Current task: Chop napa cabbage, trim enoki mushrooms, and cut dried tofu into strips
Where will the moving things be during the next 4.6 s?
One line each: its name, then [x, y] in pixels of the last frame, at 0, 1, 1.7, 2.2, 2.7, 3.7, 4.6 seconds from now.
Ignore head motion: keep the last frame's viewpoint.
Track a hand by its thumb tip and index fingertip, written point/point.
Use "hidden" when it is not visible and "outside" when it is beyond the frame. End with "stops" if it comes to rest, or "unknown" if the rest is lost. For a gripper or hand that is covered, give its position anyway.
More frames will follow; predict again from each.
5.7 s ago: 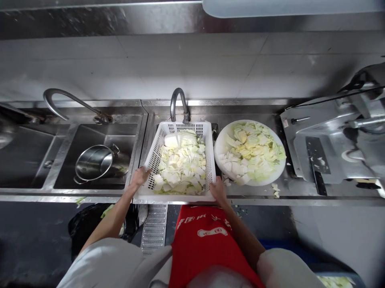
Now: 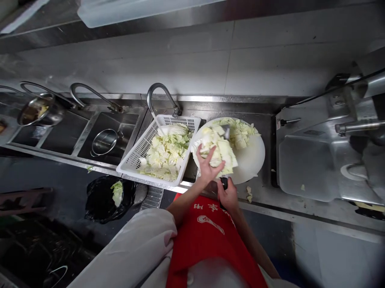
black-handled cleaver: [224, 164] [264, 142] [249, 147] [249, 149] [245, 153] [250, 131] [233, 161]
pile of chopped napa cabbage: [217, 150] [228, 135] [226, 138] [224, 140] [229, 136] [219, 146] [223, 152]
left hand: [223, 161]/[215, 148] [217, 150]/[206, 137] [229, 131]/[223, 118] [243, 147]/[238, 132] [248, 142]/[242, 129] [213, 141]/[208, 132] [231, 160]/[226, 146]
right hand: [218, 179]/[218, 181] [267, 155]/[273, 155] [254, 157]/[257, 157] [246, 165]/[249, 171] [238, 162]/[241, 168] [257, 145]/[262, 145] [231, 179]/[235, 188]

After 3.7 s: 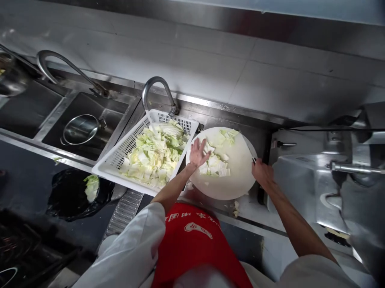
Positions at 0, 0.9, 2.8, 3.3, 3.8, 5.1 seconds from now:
black-handled cleaver: [249, 149] [228, 177] [249, 186] [220, 177] [188, 166] [203, 176]
pile of chopped napa cabbage: [215, 158] [219, 165] [201, 154] [213, 176] [155, 158] [155, 158]
left hand: [211, 152]/[206, 141] [226, 175]/[222, 160] [204, 160]/[205, 153] [222, 186]/[219, 172] [158, 154]/[152, 146] [186, 178]/[191, 171]
right hand: [253, 164]/[258, 164] [223, 196]/[225, 205] [245, 206]/[245, 215] unknown

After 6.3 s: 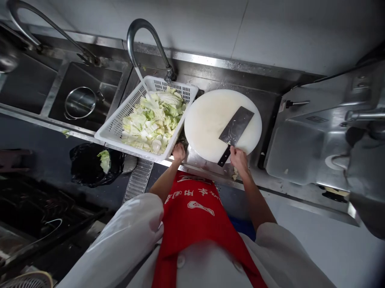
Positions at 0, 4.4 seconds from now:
whole napa cabbage: [167, 99] [148, 109]
left hand: [182, 146]/[182, 146] [131, 104]/[149, 108]
right hand: [233, 149]/[231, 155] [134, 101]/[140, 86]

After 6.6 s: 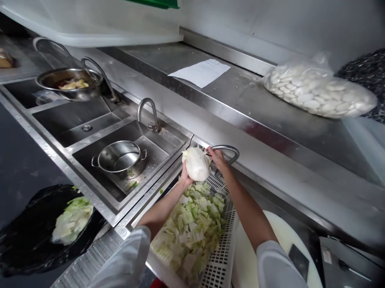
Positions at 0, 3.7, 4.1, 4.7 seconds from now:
black-handled cleaver: [298, 264] outside outside outside
whole napa cabbage: [197, 163] [271, 274] outside outside
left hand: [187, 159]/[195, 157] [274, 275]/[255, 249] outside/[261, 258] outside/[289, 281]

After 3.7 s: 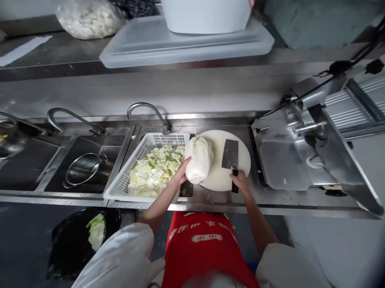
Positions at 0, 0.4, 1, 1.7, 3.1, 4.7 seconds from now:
black-handled cleaver: [230, 158] [244, 156] [245, 161] [249, 158] [240, 162] [236, 149]
whole napa cabbage: [199, 159] [213, 163] [229, 160] stops
left hand: [193, 157]/[191, 155] [218, 165]/[196, 157] [226, 162]/[216, 157] [231, 162]/[223, 154] [235, 164]/[227, 155] [221, 146]/[211, 148]
right hand: [232, 176]/[236, 171] [247, 178]/[247, 173] [241, 179]/[240, 177] [249, 185]/[247, 184] [248, 168]/[251, 172] [241, 168]/[239, 167]

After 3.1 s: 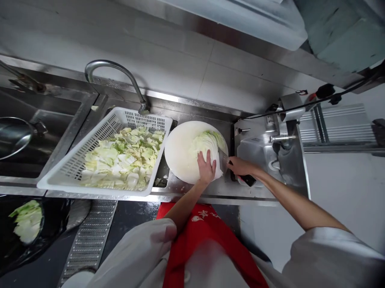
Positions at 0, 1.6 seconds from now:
black-handled cleaver: [224, 162] [214, 148]
left hand: [215, 160]/[209, 150] [205, 141]/[194, 140]
right hand: [228, 166]/[229, 171] [221, 166]/[218, 164]

